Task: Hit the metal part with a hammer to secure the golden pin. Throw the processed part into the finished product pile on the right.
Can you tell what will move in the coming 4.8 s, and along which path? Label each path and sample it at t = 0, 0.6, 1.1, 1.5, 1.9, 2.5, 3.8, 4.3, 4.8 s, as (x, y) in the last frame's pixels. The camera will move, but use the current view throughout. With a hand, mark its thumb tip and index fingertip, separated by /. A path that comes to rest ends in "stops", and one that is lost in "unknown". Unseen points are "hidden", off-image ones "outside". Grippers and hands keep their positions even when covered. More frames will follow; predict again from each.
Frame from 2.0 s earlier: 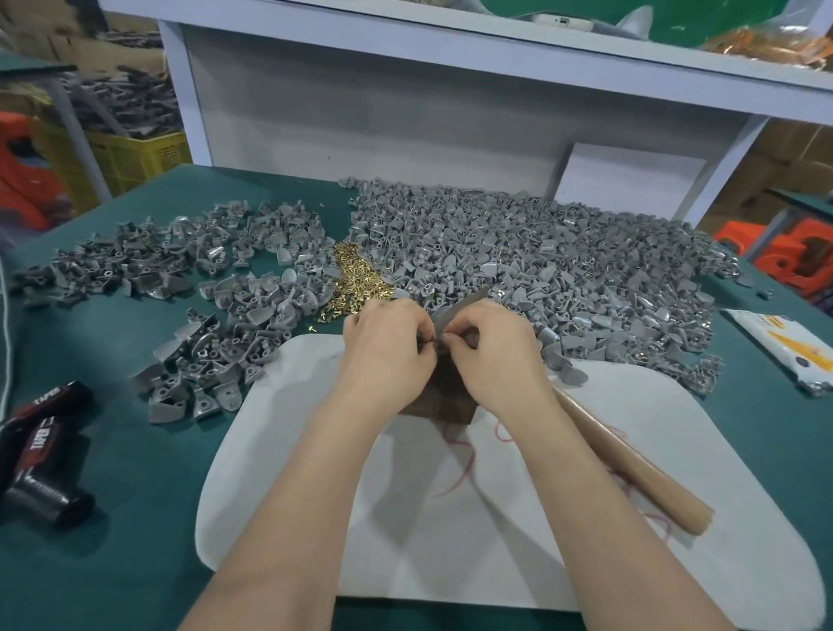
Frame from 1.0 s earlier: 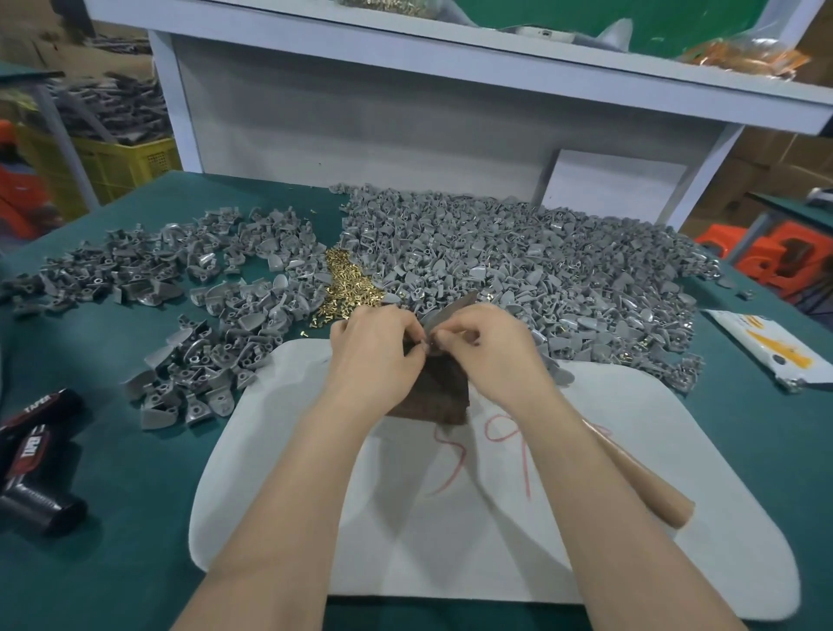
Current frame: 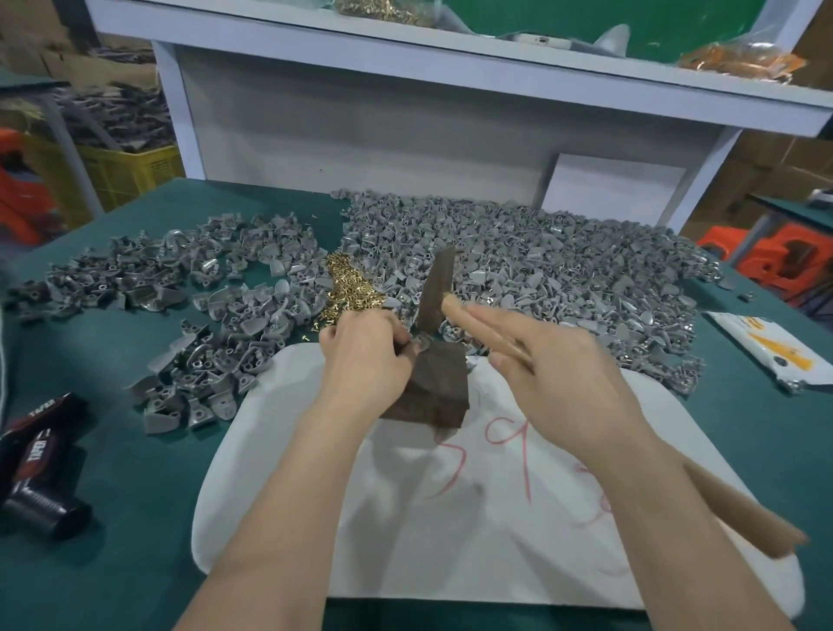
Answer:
wooden-handled hammer: (599, 410) (605, 415) (564, 381) (548, 393) (571, 414) stops
gray metal part: (419, 343) (416, 345) (421, 342) (420, 340) (493, 231) hidden hidden hidden hidden
gray metal part: hidden hidden hidden hidden hidden (266, 299) (294, 269) (300, 276) (444, 333)
left hand: (412, 333)/(411, 344) (411, 333)/(413, 342) (409, 332)/(405, 350) (403, 319)/(412, 334) (369, 276)/(365, 259) (266, 307)/(253, 288) (293, 277)/(282, 266) (306, 279)/(285, 265) (432, 314)/(442, 320)
right hand: (487, 344)/(448, 285) (481, 358)/(437, 305) (503, 334)/(494, 295) (487, 331)/(497, 316) (468, 244)/(483, 204) (305, 314)/(306, 315) (341, 293)/(337, 287) (352, 296)/(352, 297) (482, 310)/(468, 305)

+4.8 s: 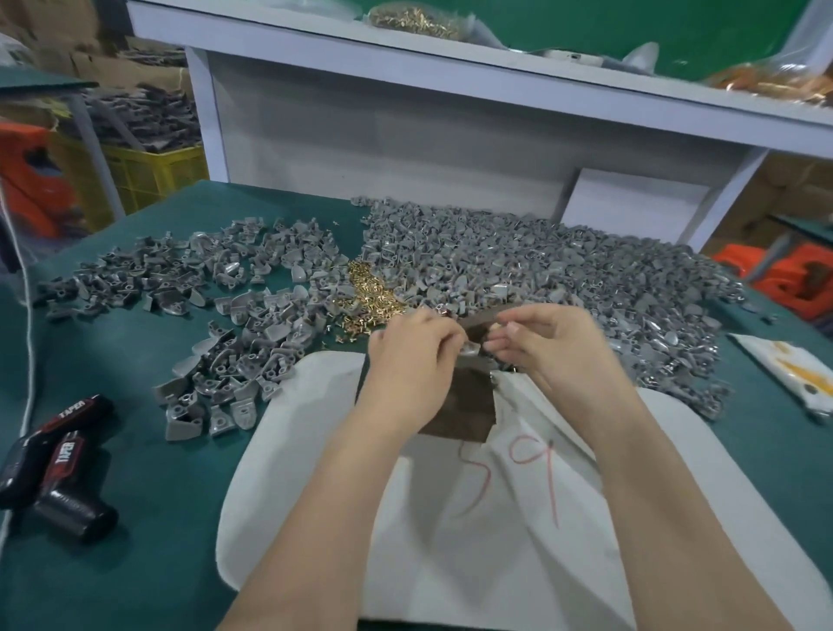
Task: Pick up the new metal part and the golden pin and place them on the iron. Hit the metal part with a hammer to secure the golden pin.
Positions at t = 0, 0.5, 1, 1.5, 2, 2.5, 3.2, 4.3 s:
gray metal part: (469, 347) (453, 358) stops
small golden pin: (495, 327) (458, 350) (454, 352) (453, 353) (456, 350) (450, 353) hidden hidden
left hand: (457, 328)/(466, 334) (448, 352)/(452, 347) (444, 352)/(451, 350) stops
right hand: (508, 326)/(493, 320) (459, 348)/(456, 348) (457, 349)/(459, 357) (457, 351)/(459, 359) (461, 350)/(450, 352) (453, 349)/(450, 349) (461, 348)/(460, 356) (459, 348)/(460, 356)

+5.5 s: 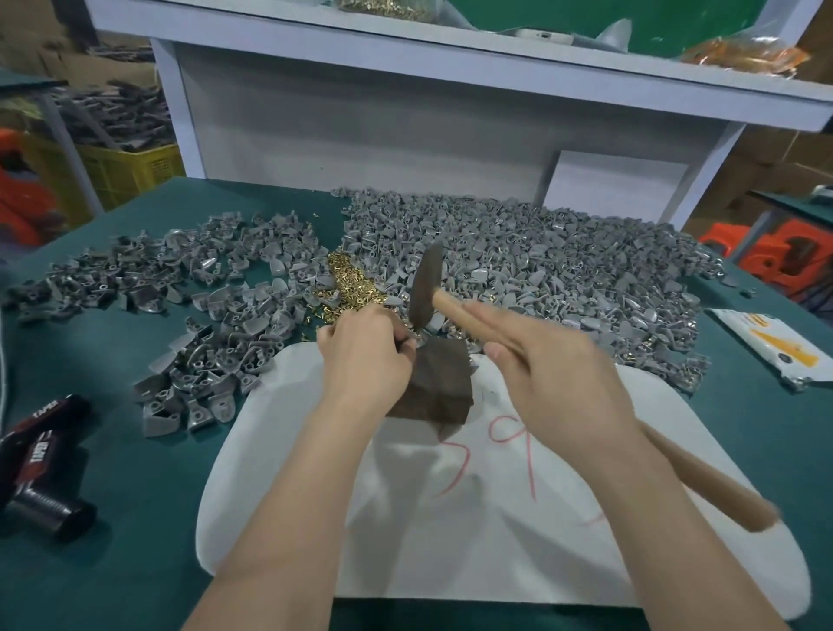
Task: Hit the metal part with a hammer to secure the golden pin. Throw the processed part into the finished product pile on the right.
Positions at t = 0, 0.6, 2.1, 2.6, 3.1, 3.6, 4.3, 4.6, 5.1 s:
wooden-handled hammer: (579, 394) (603, 405) (568, 398) stops
gray metal part: hidden hidden hidden hidden hidden (394, 275) (321, 266) (321, 265) (398, 295)
left hand: (407, 329)/(407, 341) (404, 329)/(407, 340) (367, 274)/(361, 255) (318, 255)/(305, 222) (332, 265)/(320, 234) (384, 267)/(389, 263) (328, 270)/(324, 262) (328, 269)/(324, 263) (396, 287)/(394, 284)
right hand: (487, 339)/(456, 289) (495, 342)/(469, 298) (452, 244)/(507, 189) (310, 324)/(289, 326) (349, 278)/(334, 285) (414, 280)/(403, 267) (361, 316)/(373, 321) (357, 314)/(367, 319) (417, 278)/(411, 268)

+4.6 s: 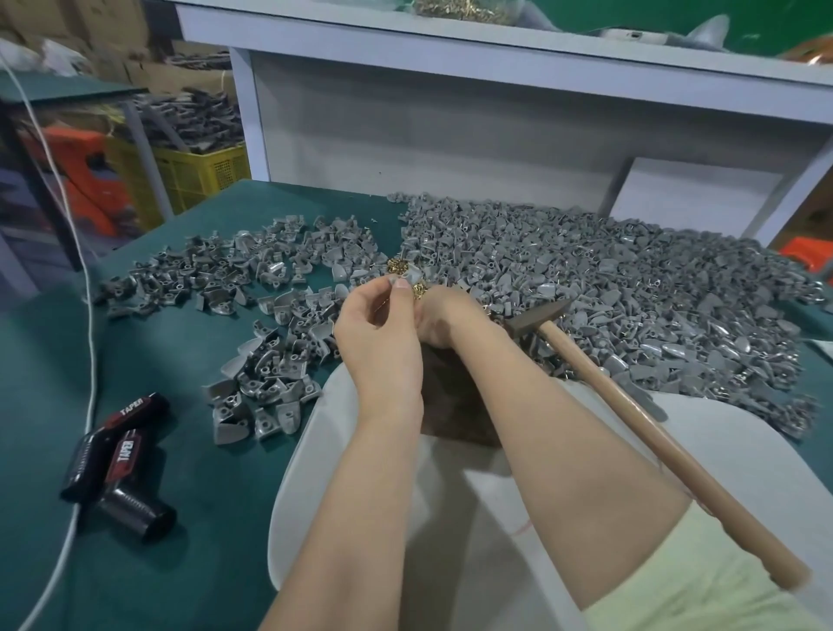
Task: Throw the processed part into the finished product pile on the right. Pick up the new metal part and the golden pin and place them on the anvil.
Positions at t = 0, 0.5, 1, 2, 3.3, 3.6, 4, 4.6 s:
gray metal part: (396, 277) (473, 312) (386, 282) (367, 284) (413, 280) (499, 349) (498, 365) (497, 365)
small golden pin: hidden hidden hidden hidden hidden (528, 323) (501, 356) (500, 358)
left hand: (401, 282)/(399, 275) (470, 304)/(470, 301) (383, 285)/(383, 279) (369, 283)/(373, 281) (406, 282)/(409, 277) (490, 340)/(501, 338) (496, 353)/(497, 356) (492, 354)/(495, 356)
right hand: (418, 325)/(426, 329) (490, 294)/(485, 283) (486, 298)/(473, 297) (437, 304)/(428, 299) (426, 287)/(421, 289) (530, 319)/(527, 315) (503, 354)/(500, 357) (508, 352)/(503, 357)

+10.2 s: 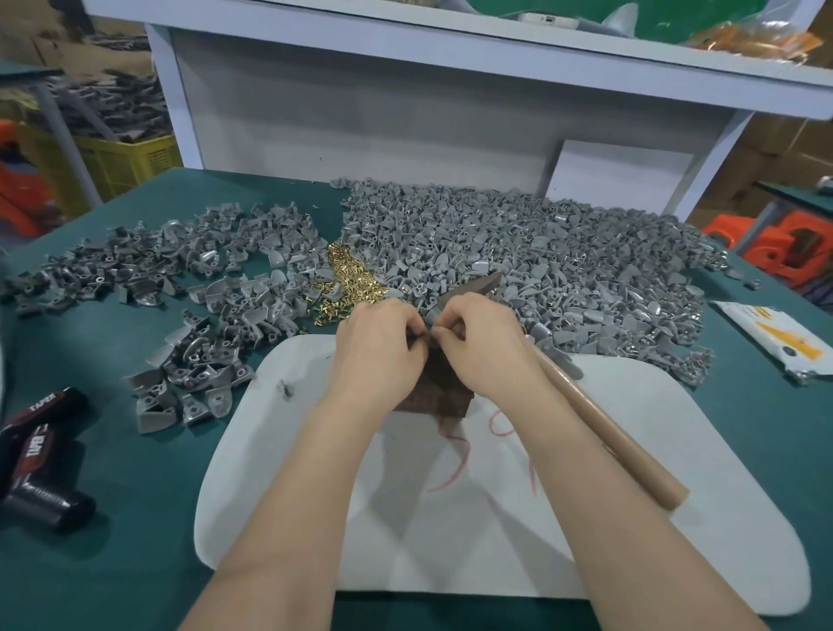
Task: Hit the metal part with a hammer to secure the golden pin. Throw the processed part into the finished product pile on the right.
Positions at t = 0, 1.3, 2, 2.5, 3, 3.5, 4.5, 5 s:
wooden-handled hammer: (575, 397) (618, 412) (617, 416) (571, 390) (554, 393) stops
gray metal part: hidden hidden hidden hidden hidden (254, 294) (292, 264) (299, 266)
left hand: (425, 333)/(424, 333) (420, 331)/(420, 343) (417, 333)/(421, 342) (414, 316)/(422, 318) (352, 268)/(348, 249) (263, 287)/(250, 269) (287, 273)/(276, 264) (298, 277)/(285, 248)
right hand: (436, 321)/(437, 328) (516, 342)/(469, 281) (508, 357)/(469, 316) (494, 328)/(501, 313) (464, 245)/(488, 189) (274, 313)/(270, 320) (329, 275)/(339, 282) (354, 310)/(357, 301)

